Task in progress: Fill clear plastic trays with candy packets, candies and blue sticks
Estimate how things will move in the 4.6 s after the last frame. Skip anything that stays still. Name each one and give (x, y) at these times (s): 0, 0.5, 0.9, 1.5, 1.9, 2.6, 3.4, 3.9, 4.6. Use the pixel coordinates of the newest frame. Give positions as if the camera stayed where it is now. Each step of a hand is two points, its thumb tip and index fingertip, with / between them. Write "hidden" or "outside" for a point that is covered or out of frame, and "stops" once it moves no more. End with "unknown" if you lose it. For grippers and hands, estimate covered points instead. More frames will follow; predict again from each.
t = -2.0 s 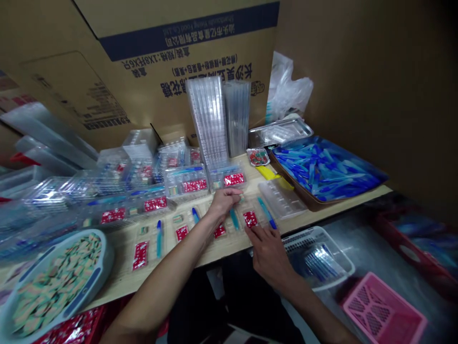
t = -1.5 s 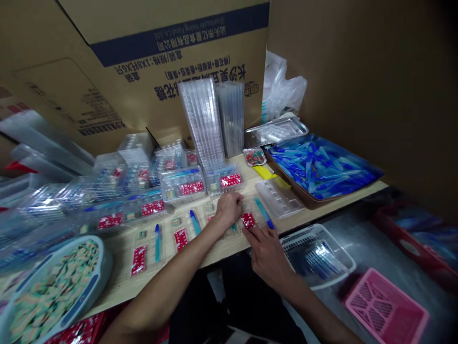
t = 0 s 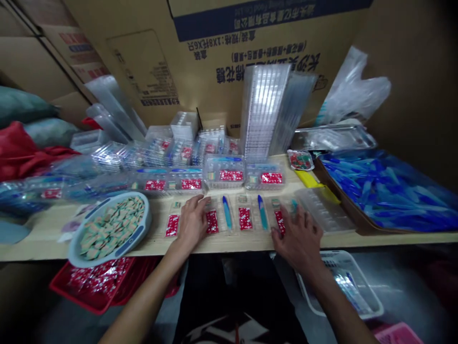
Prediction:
filled clear plastic tray: (286, 216) (274, 213) (248, 211) (250, 213) (254, 214) (216, 221) (196, 222) (180, 218) (195, 221)
left hand: (201, 212)/(210, 198) (194, 233)/(195, 219) (216, 252)/(220, 233) (217, 240)/(222, 225) (246, 221)/(243, 202) (209, 230)/(201, 212) (183, 221)/(178, 207) (167, 217)/(167, 210) (180, 204)/(184, 202)
right hand: (276, 226)/(282, 207) (260, 225)/(268, 204) (237, 221)/(245, 202) (241, 224)/(252, 205) (261, 219)/(268, 206) (229, 221)/(228, 204) (208, 222)/(205, 209) (190, 220)/(189, 205) (204, 217)/(206, 203)

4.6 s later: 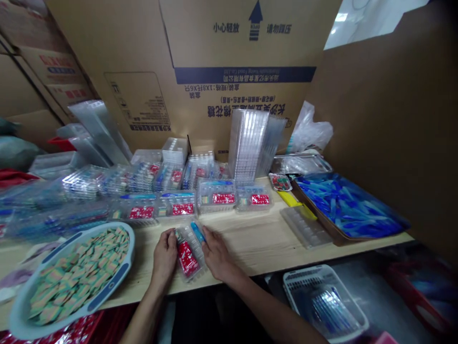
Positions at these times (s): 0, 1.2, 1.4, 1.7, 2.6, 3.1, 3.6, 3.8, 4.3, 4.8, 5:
filled clear plastic tray: (190, 251) (216, 251) (226, 252) (253, 235) (259, 190) (254, 187) (251, 190) (255, 190) (262, 190) (259, 189) (254, 186)
left hand: (174, 233)/(176, 231) (196, 240)/(200, 241) (208, 251)/(209, 248) (233, 237)/(231, 230) (243, 181)/(241, 172) (236, 176)/(235, 174) (242, 177)/(244, 173) (250, 185)/(251, 176) (253, 207)/(261, 182) (247, 208)/(254, 182) (248, 207)/(252, 180)
right hand: (200, 246)/(200, 229) (235, 259)/(241, 239) (242, 250)/(247, 232) (272, 228)/(271, 212) unknown

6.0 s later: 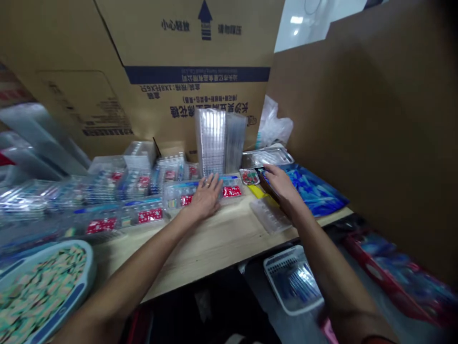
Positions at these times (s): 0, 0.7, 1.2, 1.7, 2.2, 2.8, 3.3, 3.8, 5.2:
stack of clear plastic lids: (270, 215) (261, 217) (249, 221) (241, 221) (239, 221) (268, 219) (277, 222) stops
clear plastic lid: hidden hidden hidden hidden hidden (229, 226) (226, 236) (229, 208) (229, 187)
left hand: (218, 204)/(223, 181) (246, 236)/(247, 237) (246, 223)/(245, 222) (237, 221)/(237, 221) (236, 221)/(237, 221) (210, 220)/(210, 223) (205, 224)/(204, 226) (210, 212)/(213, 215) (229, 194)/(228, 180)
right hand: (264, 174)/(260, 166) (261, 229)/(266, 214) (249, 235)/(253, 214) (239, 233)/(243, 213) (237, 233)/(241, 213) (263, 229)/(271, 214) (243, 227)/(233, 216) (255, 198)/(259, 196) (237, 190)/(237, 178)

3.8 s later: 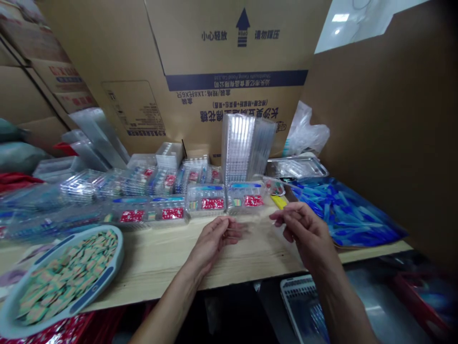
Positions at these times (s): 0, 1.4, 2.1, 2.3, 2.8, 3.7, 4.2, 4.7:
clear plastic lid: (252, 218) (251, 194) (246, 190) (248, 190) (249, 193) (246, 195) stops
left hand: (232, 220)/(234, 222) (251, 201)/(251, 187) (241, 206)/(246, 185) (240, 207)/(247, 185) (246, 212)/(251, 194) (227, 242)/(230, 242) (227, 242)/(230, 243) (226, 254)/(228, 254)
right hand: (284, 213)/(288, 211) (260, 198)/(260, 186) (248, 191)/(252, 180) (250, 193)/(253, 180) (261, 194)/(265, 182) (288, 171)/(297, 166) (292, 165)/(301, 156) (255, 258)/(254, 224)

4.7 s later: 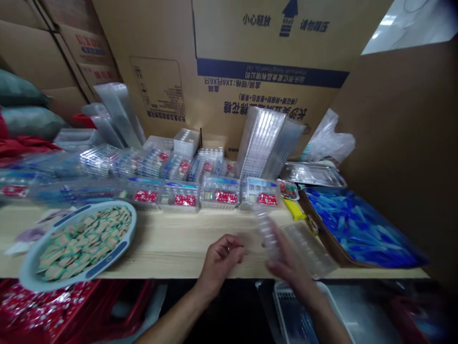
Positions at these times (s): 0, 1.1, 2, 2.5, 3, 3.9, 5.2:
clear plastic tray: (268, 237) (218, 252) (242, 245) (218, 257) (251, 247) (252, 246) hidden
clear plastic tray: hidden hidden hidden hidden (165, 251) (186, 244) hidden
left hand: (242, 247)/(242, 248) (213, 244)/(214, 247) (208, 242)/(207, 242) (216, 252)/(219, 254) (147, 243)/(144, 248) (208, 274)/(209, 249) (75, 302)/(68, 301)
right hand: (270, 257)/(270, 222) (214, 260)/(222, 233) (237, 268)/(253, 231) (215, 275)/(227, 237) (252, 251)/(263, 231) (247, 264)/(251, 247) unknown

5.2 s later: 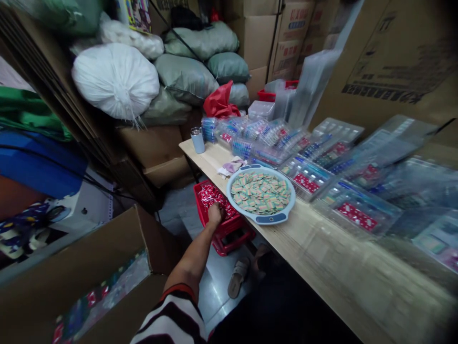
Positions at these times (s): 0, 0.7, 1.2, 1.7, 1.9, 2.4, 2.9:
red candy packet: hidden hidden (312, 281) (378, 276) stops
red candy packet: hidden hidden hidden hidden (371, 279) outside outside
red candy packet: hidden hidden (327, 287) (327, 231) (359, 271) (341, 248) (327, 237)
left hand: (225, 210)/(221, 206) (217, 198)/(218, 197) (345, 295)/(351, 296) (340, 240)/(334, 237) (401, 293)/(378, 283) (355, 257)/(343, 251) (331, 235)/(332, 226)

